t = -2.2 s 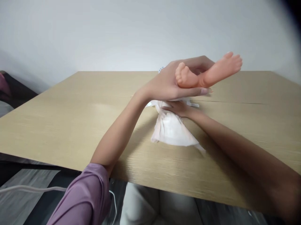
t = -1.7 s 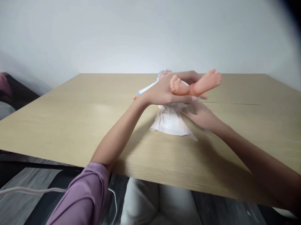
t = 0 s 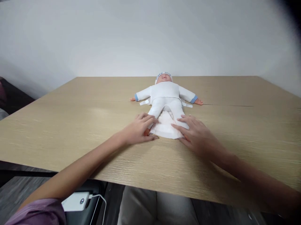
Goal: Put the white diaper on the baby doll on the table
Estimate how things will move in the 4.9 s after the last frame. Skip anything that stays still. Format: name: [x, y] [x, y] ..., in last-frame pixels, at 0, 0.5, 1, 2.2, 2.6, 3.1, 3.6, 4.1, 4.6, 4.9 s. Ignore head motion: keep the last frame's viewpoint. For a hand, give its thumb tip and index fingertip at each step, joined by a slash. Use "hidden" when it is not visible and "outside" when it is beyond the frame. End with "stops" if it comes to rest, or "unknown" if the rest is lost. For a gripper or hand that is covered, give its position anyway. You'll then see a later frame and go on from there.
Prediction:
white diaper: [166, 125] [169, 103] [166, 108] [168, 119] [167, 119] [166, 114] [162, 117] [164, 117] stops
left hand: [156, 137]/[159, 124] [160, 91]/[161, 92] [158, 91]/[158, 97] [184, 115]/[179, 103] [186, 115]/[181, 99] [163, 101]/[164, 95] [145, 113]/[141, 113] [158, 98]/[149, 104] [161, 98]/[151, 105] [156, 94]/[155, 105]
right hand: [178, 135]/[172, 127] [183, 95]/[179, 96] [175, 95]/[172, 99] [193, 117]/[200, 124] [174, 97]/[178, 103] [180, 117]/[175, 103] [158, 104]/[164, 107] [154, 105]/[163, 107] stops

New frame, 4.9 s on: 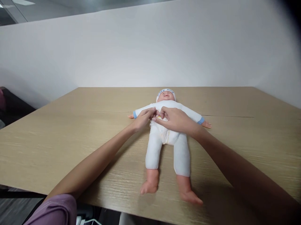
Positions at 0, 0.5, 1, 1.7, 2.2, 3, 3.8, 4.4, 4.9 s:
left hand: [157, 107]/[156, 118] [162, 114]/[155, 112] [164, 152]/[161, 150] [165, 141]/[162, 142] [164, 141]/[159, 139] [166, 140]/[164, 136] [160, 133]/[157, 132] [151, 117]/[144, 114] outside
right hand: [154, 118]/[164, 119] [162, 114]/[168, 115] [179, 149]/[181, 150] [173, 150]/[172, 144] [172, 145]/[175, 143] [176, 143]/[177, 142] [181, 139]/[184, 140] [185, 117]/[189, 116] outside/[241, 206]

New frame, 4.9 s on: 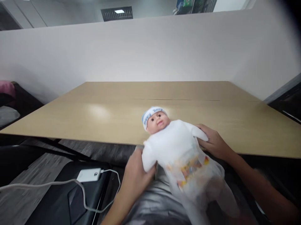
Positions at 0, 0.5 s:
baby doll in white outfit: [183, 159] [167, 200]
left hand: [151, 165]/[146, 162] outside
right hand: [193, 136]/[190, 130] [178, 179]/[170, 172]

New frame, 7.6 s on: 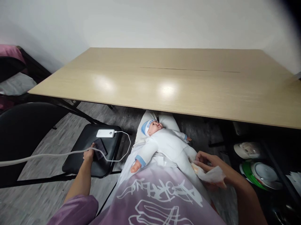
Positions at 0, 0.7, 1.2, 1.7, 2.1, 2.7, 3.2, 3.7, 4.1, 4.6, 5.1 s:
baby doll in white outfit: [170, 147] [170, 147] [170, 152] [168, 143] [166, 137] [164, 143] [166, 146] [167, 158] [182, 139] [178, 106] [173, 87]
white diaper: [207, 173] [208, 177] [210, 181] [213, 184] [201, 160] hidden hidden hidden hidden hidden [172, 154]

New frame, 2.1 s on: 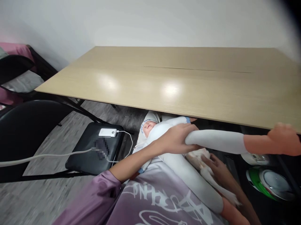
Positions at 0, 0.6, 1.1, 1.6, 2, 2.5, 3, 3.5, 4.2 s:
baby doll in white outfit: [169, 141] [167, 146] [169, 149] [170, 162] [187, 143] [182, 108] [178, 87] [177, 70] [176, 61]
white diaper: [205, 164] hidden hidden hidden hidden hidden [174, 155] [174, 155] hidden
left hand: [203, 148]/[202, 136] [199, 168]/[201, 154] [184, 171]/[191, 161] [144, 163]/[140, 145] [156, 132]/[154, 114] [158, 99]/[155, 91] [159, 83]/[153, 79] [160, 67]/[155, 62] [157, 63]/[152, 55]
right hand: [201, 154]/[198, 154] [203, 144]/[213, 130] [175, 134]/[172, 130] [177, 134]/[173, 127] [205, 124]/[206, 112] [208, 105]/[212, 100] [200, 86]/[202, 83] [196, 72]/[197, 66] [196, 66]/[204, 57]

